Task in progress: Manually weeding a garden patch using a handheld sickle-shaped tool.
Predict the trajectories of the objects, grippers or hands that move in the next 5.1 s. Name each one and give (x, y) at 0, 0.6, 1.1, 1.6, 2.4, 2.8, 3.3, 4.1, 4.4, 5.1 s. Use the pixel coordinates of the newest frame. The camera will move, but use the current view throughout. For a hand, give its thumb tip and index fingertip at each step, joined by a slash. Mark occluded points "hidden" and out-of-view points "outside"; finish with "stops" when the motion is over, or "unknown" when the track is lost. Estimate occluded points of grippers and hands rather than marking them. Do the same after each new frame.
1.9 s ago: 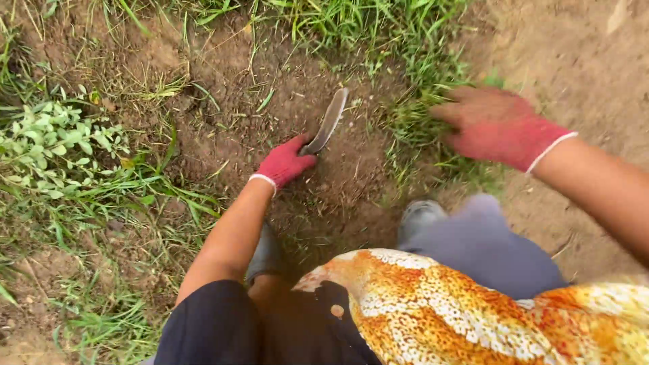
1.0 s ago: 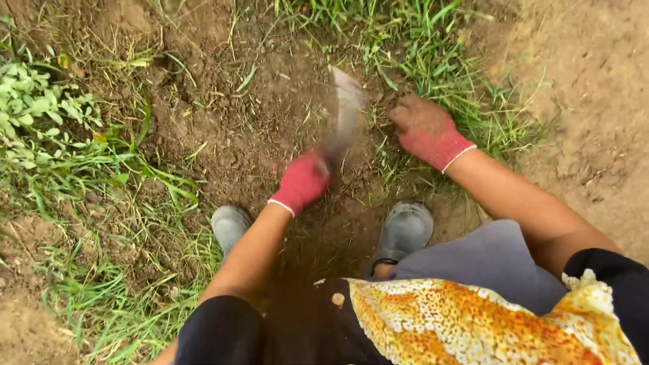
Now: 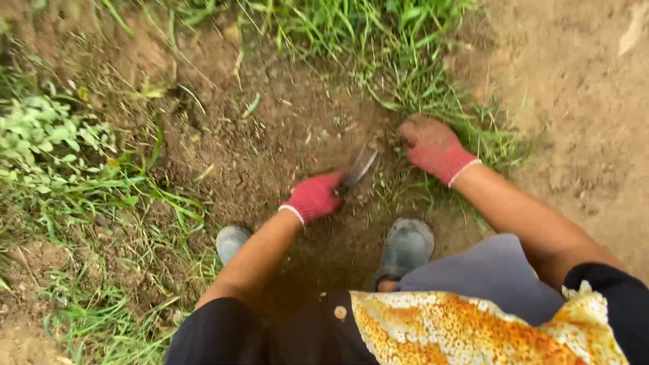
curved metal sickle knife: (360, 166) (356, 161) (386, 54) (414, 91) (404, 39) (394, 100) (396, 145) (429, 99) (437, 134) (434, 64)
bunch of cut grass and weeds: (461, 140) (469, 143) (466, 151) (461, 147) (449, 152) (455, 156) (453, 171) (452, 169) (452, 174) (464, 177)
left hand: (341, 200)/(345, 168) (333, 183)/(335, 172) (357, 110)/(364, 71) (366, 117)/(391, 96) (380, 89)/(387, 59) (359, 131)/(366, 120) (368, 165)/(387, 145) (382, 124)/(404, 106) (394, 146)/(415, 134) (391, 109)/(411, 81)
right hand: (409, 144)/(401, 134) (437, 151)/(430, 145) (431, 112)/(430, 102) (431, 135)/(427, 123) (446, 162)/(442, 156) (460, 154)/(469, 132) (431, 92)/(440, 71) (452, 153)/(449, 142) (462, 164)/(458, 159) (485, 150)/(499, 117)

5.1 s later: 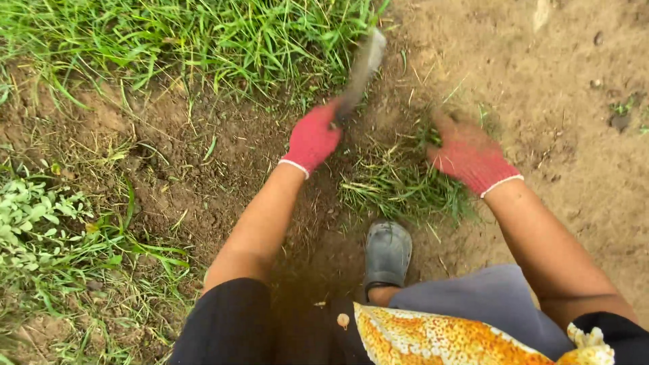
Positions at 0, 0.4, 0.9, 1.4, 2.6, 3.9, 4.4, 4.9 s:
curved metal sickle knife: (360, 77) (378, 102) (361, 81) (356, 133) (356, 167) (380, 177) (371, 172) (274, 164)
bunch of cut grass and weeds: (411, 177) (410, 176) (409, 178) (416, 190) (494, 159) (498, 163) (502, 157) (490, 155)
left hand: (331, 126)/(343, 97) (343, 140)/(360, 115) (339, 126)/(347, 106) (319, 168)/(332, 146) (321, 194)/(340, 168) (338, 209)/(358, 185) (334, 200)/(348, 176) (271, 204)/(268, 183)
right hand: (427, 147)/(433, 113) (425, 140)/(433, 131) (414, 141)/(419, 127) (404, 133)/(404, 116) (459, 137)/(478, 91) (454, 116)/(463, 100) (461, 113)/(465, 99) (452, 113)/(453, 104)

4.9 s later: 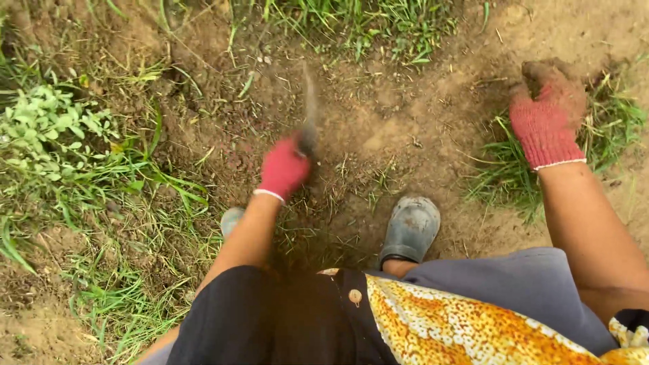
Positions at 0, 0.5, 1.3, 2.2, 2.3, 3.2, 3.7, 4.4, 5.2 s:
curved metal sickle knife: (309, 114) (276, 93) (427, 95) (411, 56) (470, 21) (489, 35) (457, 60) (501, 23) (432, 67)
bunch of cut grass and weeds: (548, 144) (567, 135) stops
left hand: (299, 155)/(299, 133) (296, 136)/(280, 113) (359, 135)/(355, 112) (323, 130)/(313, 119) (317, 125)/(307, 106) (321, 123)/(312, 106) (318, 128)/(308, 116) (311, 126)/(303, 110) (301, 127)/(291, 114)
right hand: (523, 87)/(525, 78) (483, 85)/(490, 67) (442, 116)/(441, 101) (423, 82)/(418, 51) (461, 60)/(467, 35) (458, 94)/(460, 60) (465, 90)/(460, 68) (480, 61)/(509, 23) (444, 92)/(446, 67)

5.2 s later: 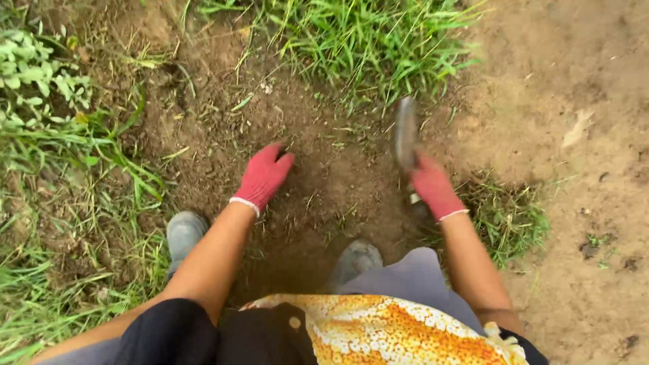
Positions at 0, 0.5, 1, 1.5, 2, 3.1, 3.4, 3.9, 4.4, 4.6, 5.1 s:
curved metal sickle knife: (406, 144) (443, 155) (436, 144) (385, 141) (364, 138) (409, 141) (410, 141) (373, 141) (346, 152) (393, 139) (349, 136)
left hand: (288, 159)/(282, 145) (278, 116)/(252, 91) stops
right hand: (410, 166)/(416, 147) (444, 173)/(450, 166) (420, 164)/(437, 144) (382, 160)/(399, 138) (361, 150)/(381, 130) (377, 165)/(383, 158) (376, 169)/(382, 163) (364, 155)/(382, 133) (351, 164)/(363, 148) (363, 154)/(382, 135) (350, 158)/(363, 131)

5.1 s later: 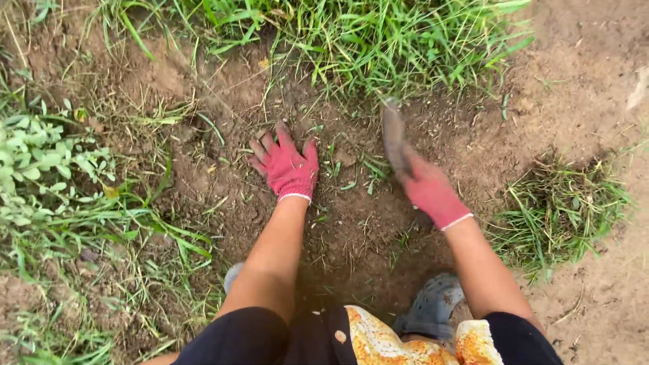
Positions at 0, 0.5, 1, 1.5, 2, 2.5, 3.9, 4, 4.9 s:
curved metal sickle knife: (394, 145) (380, 149) (413, 133) (375, 146) (348, 154) (362, 141) (608, 141) (635, 121) (481, 108)
left hand: (312, 142)/(276, 123) (313, 140)/(276, 121) (304, 139)/(279, 122) (303, 138)/(278, 120) (302, 139)/(275, 120) (276, 136)/(257, 119) (296, 135)/(282, 107) (290, 137)/(278, 105) (336, 112)/(314, 99)
right hand: (400, 168)/(408, 136) (387, 171)/(389, 151) (397, 164)/(403, 135) (384, 170)/(386, 139) (351, 176)/(348, 155) (368, 169)/(369, 137) (627, 206)/(620, 147) outside/(623, 121) (482, 136)/(491, 100)

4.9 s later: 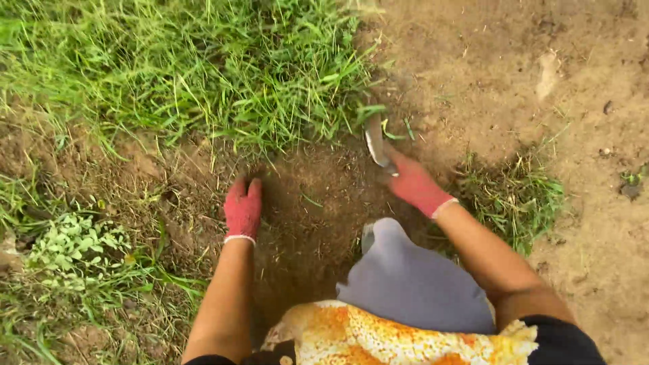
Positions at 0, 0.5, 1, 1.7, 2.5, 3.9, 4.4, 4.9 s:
curved metal sickle knife: (377, 148) (438, 104) (377, 147) (393, 121) (398, 98) (363, 133) (393, 107) (361, 122)
left hand: (256, 180)/(242, 171) (263, 162)/(252, 159) (308, 152)/(303, 139) (301, 136)/(295, 108) (297, 138)/(289, 111) stops
right hand: (385, 171)/(384, 140) (413, 153)/(428, 130) (388, 190)/(388, 154) (390, 160)/(396, 134) (384, 141)/(396, 118) (370, 165)/(368, 130) (394, 154)/(401, 126) (365, 154)/(365, 118)

